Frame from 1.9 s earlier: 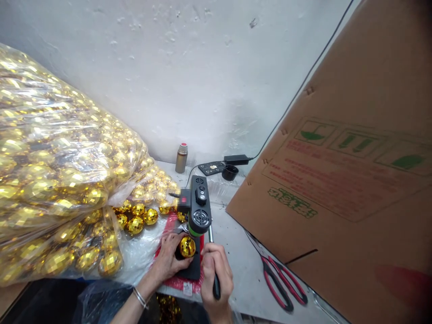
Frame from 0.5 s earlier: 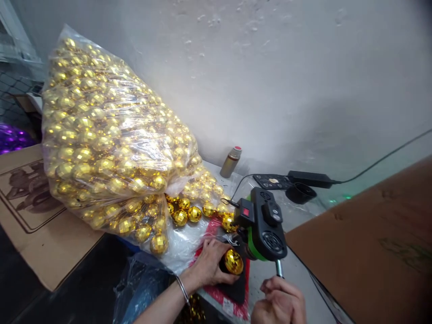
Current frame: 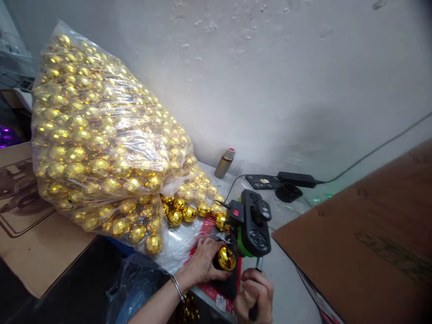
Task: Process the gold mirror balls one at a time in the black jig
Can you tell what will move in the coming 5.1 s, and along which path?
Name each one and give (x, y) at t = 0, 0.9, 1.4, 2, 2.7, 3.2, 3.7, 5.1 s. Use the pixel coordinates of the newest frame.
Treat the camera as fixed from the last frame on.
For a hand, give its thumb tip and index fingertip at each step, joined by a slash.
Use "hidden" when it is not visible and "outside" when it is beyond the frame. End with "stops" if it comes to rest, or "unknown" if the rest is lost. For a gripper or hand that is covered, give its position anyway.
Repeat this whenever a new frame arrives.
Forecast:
gold mirror ball: (190, 213) (190, 211) (220, 252) (220, 260) (225, 259) (224, 259) (224, 260) hidden
gold mirror ball: (175, 218) (175, 218) (175, 218) (175, 218) (175, 218) (175, 218) (175, 218) (196, 228)
black-handled press lever: (254, 304) (285, 317) (298, 319) (294, 323) outside outside (260, 317) (288, 315)
left hand: (229, 280)/(227, 247) (194, 217)/(195, 206) (222, 258)/(218, 238) (220, 271)/(222, 249) (224, 270)/(224, 253) (225, 272)/(225, 253) (225, 271)/(225, 251) (200, 232)/(195, 217)
right hand: (249, 283)/(241, 289) (276, 280)/(258, 284) (282, 274)/(265, 283) (279, 279)/(265, 284) (269, 285)/(257, 295) (264, 287)/(250, 292) (259, 287)/(244, 291) (275, 275)/(262, 285)

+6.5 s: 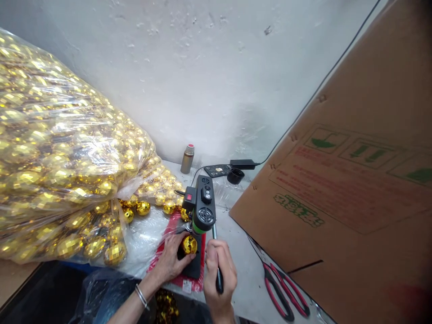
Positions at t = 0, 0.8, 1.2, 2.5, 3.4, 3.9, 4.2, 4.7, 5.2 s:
gold mirror ball: (143, 208) (143, 208) (143, 208) (141, 206) (181, 241) (189, 244) stops
black-handled press lever: (219, 278) (216, 281) (216, 282) (218, 272) (224, 266) (223, 269) (216, 277) stops
left hand: (191, 252)/(188, 233) (192, 255)/(189, 235) (192, 255)/(189, 235) (145, 216)/(152, 207) (185, 243)/(183, 228) (191, 252)/(190, 235) (192, 253)/(191, 235) stops
right hand: (213, 250)/(203, 259) (211, 255)/(201, 263) (211, 255)/(201, 262) (212, 246)/(203, 256) (215, 239)/(205, 252) (214, 242)/(205, 253) (211, 251)/(202, 259) stops

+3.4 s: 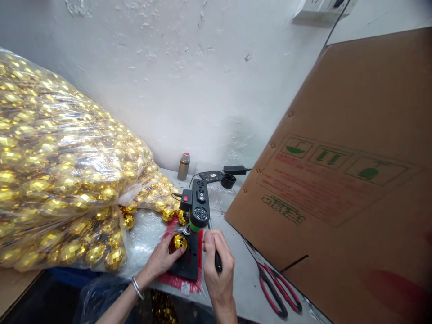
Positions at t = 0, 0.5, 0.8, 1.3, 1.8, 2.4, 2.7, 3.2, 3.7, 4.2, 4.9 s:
gold mirror ball: (179, 244) (187, 247) (187, 247) (186, 246) (185, 247) (185, 246) (185, 247) (176, 288) hidden hidden hidden
gold mirror ball: hidden (135, 226) (135, 226) (135, 226) (135, 226) (135, 226) (135, 226) (135, 226) (143, 222) (179, 245) (183, 248)
black-handled press lever: (217, 259) (217, 262) (212, 271) (212, 275) (213, 275) (212, 274) (202, 273) (216, 263) (214, 264) (216, 259) (216, 261)
left hand: (183, 247)/(181, 233) (189, 256)/(188, 240) (190, 258)/(189, 240) (190, 258)/(188, 242) (190, 261)/(190, 241) (191, 259)/(190, 241) (192, 258)/(189, 241) (180, 291)/(172, 246) (153, 222)/(146, 220) (184, 248)/(179, 235) (186, 259)/(184, 239)
right hand: (209, 236)/(201, 249) (208, 239)/(201, 249) (207, 248)/(199, 256) (206, 252)/(198, 260) (209, 251)/(199, 260) (209, 252)/(200, 260) (202, 259)/(193, 263) (209, 238)/(200, 247) stops

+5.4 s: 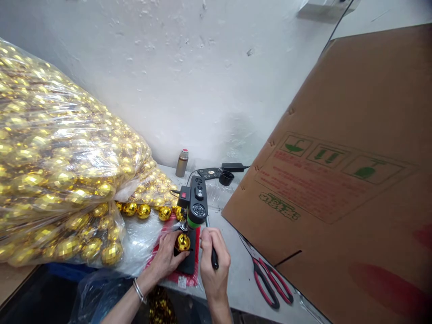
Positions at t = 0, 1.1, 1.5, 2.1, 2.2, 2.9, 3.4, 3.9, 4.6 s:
gold mirror ball: (165, 213) (165, 213) (165, 213) (165, 213) (165, 213) (166, 213) (170, 241) (180, 244) (184, 242)
black-handled press lever: (214, 256) (208, 269) (209, 270) (208, 271) (209, 270) (210, 263) (217, 252) (214, 258) (209, 268)
left hand: (186, 251)/(184, 234) (188, 254)/(185, 235) (188, 255)/(186, 235) (190, 256)/(187, 235) (190, 255)/(187, 234) (171, 217)/(169, 206) (174, 246)/(171, 231) (181, 254)/(184, 236) (188, 252)/(186, 238)
right hand: (206, 234)/(198, 242) (204, 247)/(196, 256) (204, 248)/(196, 256) (205, 251)/(196, 260) (206, 245)/(197, 256) (205, 239)/(197, 248) (208, 229)/(202, 243) (207, 234)/(199, 244) (205, 245)/(196, 254)

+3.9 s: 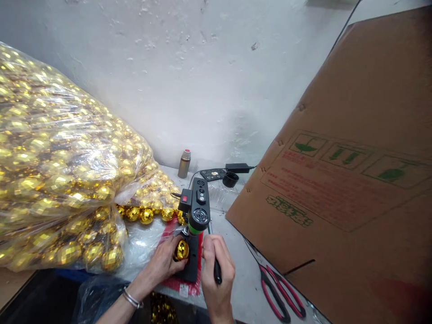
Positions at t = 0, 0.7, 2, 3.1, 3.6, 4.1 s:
gold mirror ball: (167, 214) (167, 214) (167, 214) (158, 218) (157, 240) (178, 249)
black-handled press lever: (217, 269) (212, 280) (203, 281) (211, 272) (218, 262) (218, 265)
left hand: (183, 259)/(186, 241) (191, 258)/(189, 242) (192, 259)/(190, 241) (172, 215)/(169, 211) (163, 229)/(165, 225) (183, 251)/(179, 233)
right hand: (209, 242)/(200, 253) (207, 254)/(198, 263) (203, 259)/(195, 267) (205, 248)/(197, 256) (209, 236)/(202, 252) (208, 240)/(200, 252)

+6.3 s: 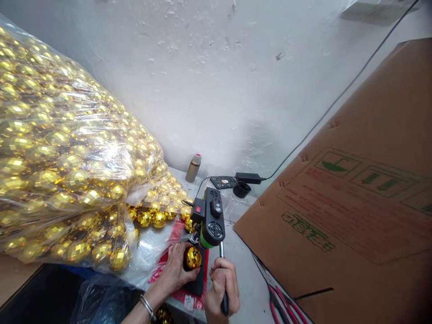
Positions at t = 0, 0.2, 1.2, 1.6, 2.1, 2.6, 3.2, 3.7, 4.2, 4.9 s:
gold mirror ball: (193, 258) (193, 257) (183, 294) hidden hidden hidden hidden hidden hidden hidden
gold mirror ball: (159, 220) (159, 220) (159, 220) (159, 218) (177, 248) (190, 257) stops
black-handled press lever: (225, 300) (225, 299) (232, 289) (226, 292) (237, 281) (234, 286) (234, 289) (225, 298) stops
left hand: (193, 268)/(193, 249) (193, 268)/(193, 250) (185, 305)/(182, 270) (163, 224)/(168, 213) (180, 242)/(178, 237) (189, 264)/(191, 247) (195, 266)/(195, 247) stops
right hand: (219, 272)/(209, 279) (219, 271)/(209, 278) (223, 256)/(213, 265) (219, 263)/(210, 271) (227, 251)/(218, 267) (225, 256)/(214, 268) (225, 259)/(214, 269) (220, 269)/(209, 279) (220, 270)/(209, 281) (218, 273)/(207, 281)

